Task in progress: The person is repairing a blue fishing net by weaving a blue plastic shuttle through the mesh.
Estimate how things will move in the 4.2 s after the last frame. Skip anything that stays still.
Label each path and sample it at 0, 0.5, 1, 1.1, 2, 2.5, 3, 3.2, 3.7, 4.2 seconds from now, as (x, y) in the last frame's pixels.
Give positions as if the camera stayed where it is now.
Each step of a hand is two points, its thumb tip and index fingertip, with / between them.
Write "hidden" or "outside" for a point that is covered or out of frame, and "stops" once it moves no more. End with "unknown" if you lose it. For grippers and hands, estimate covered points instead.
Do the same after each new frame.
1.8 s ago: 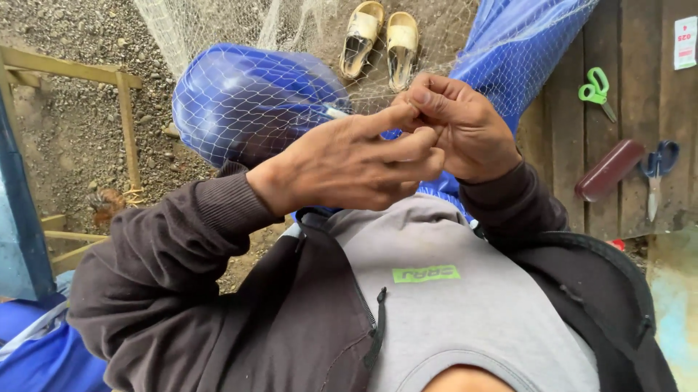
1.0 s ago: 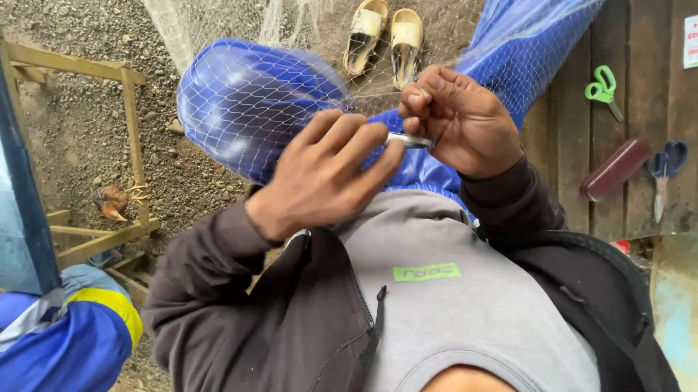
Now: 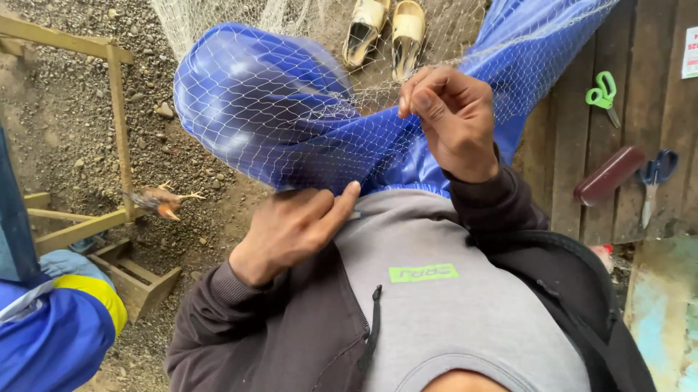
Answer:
blue plastic netting shuttle with white twine: (349, 216) (348, 221) (348, 226) (344, 220) (301, 243) (238, 290) (358, 260) (425, 261) (363, 195) (360, 199)
white mesh fishing net: (349, 100) (349, 108) (344, 105) (347, 104) (354, 101) (354, 103) (365, 106) (363, 106) (365, 103) (353, 105)
left hand: (332, 201)/(352, 184) (333, 204)/(348, 193) (339, 214)/(362, 196) (338, 216)/(356, 190) (315, 239)/(317, 216) (252, 285)/(231, 266) (397, 255)/(404, 264) (461, 258)/(446, 264) (396, 204)/(383, 158) (359, 194)/(374, 179)
right hand: (417, 93)/(414, 106) (413, 117)/(411, 135) (444, 115)/(434, 121) (454, 108)/(445, 114) (444, 82)/(439, 92) (444, 78)/(439, 90) (441, 74)/(434, 80) (437, 65)/(427, 74) (439, 86)/(429, 97) (433, 120)/(422, 134)

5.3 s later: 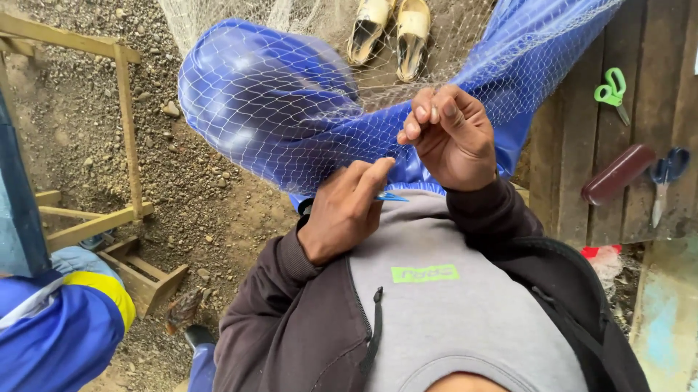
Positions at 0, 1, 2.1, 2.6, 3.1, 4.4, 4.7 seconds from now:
blue plastic netting shuttle with white twine: (371, 196) (341, 217) (418, 91) (439, 104) (437, 104) (444, 109) (450, 138)
white mesh fishing net: (351, 103) (356, 98) (342, 88) (343, 88) (338, 89) (346, 93) (350, 92)
left hand: (372, 187)/(394, 160) (362, 188)/(372, 165) (405, 91)/(434, 77) (417, 108)/(451, 99) (397, 93)/(429, 96) (461, 165)/(477, 155) (475, 199)/(473, 198)
right hand: (446, 101)/(436, 120) (463, 71)/(455, 96) (455, 81)/(450, 98) (459, 91)/(465, 111) (466, 97)/(471, 115) (447, 77)/(453, 108) (448, 78)/(451, 105)

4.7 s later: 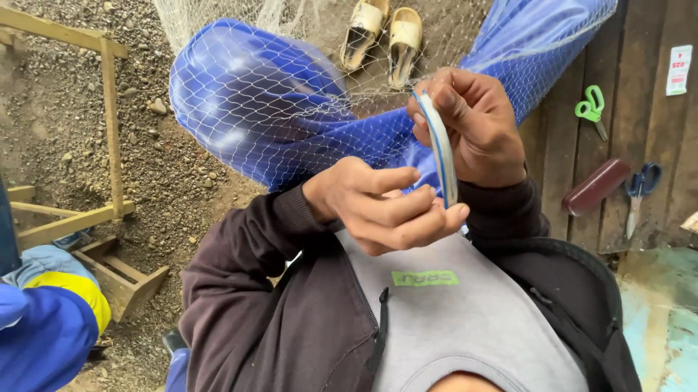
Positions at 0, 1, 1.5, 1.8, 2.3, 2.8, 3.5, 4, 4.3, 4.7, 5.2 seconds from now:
blue plastic netting shuttle with white twine: (440, 147) (396, 56) (371, 3) (310, 25) (413, 62) hidden hidden (356, 7) hidden hidden hidden
white mesh fishing net: (344, 98) (378, 87) (371, 99) (374, 118) (382, 96) (354, 105) (348, 99) (346, 98) (349, 99) (353, 99) (364, 105)
left hand: (463, 208)/(460, 207) (395, 105)/(413, 100) (403, 13)/(416, 8) (394, 22)/(398, 28) (433, 89)/(450, 50) outside/(356, 12) outside (246, 56)/(246, 54) (244, 62)/(240, 60) (341, 2)/(324, 3) (317, 72)/(302, 113)
right hand: (440, 89)/(442, 115) (421, 44)/(410, 45) (435, 27)/(426, 35) (433, 29)/(425, 35) (420, 41)/(421, 45) (404, 43)/(399, 47) (400, 45)/(398, 50) (401, 52)/(397, 57) (404, 54)/(399, 60) (405, 65)/(404, 71) (414, 71)/(413, 80)

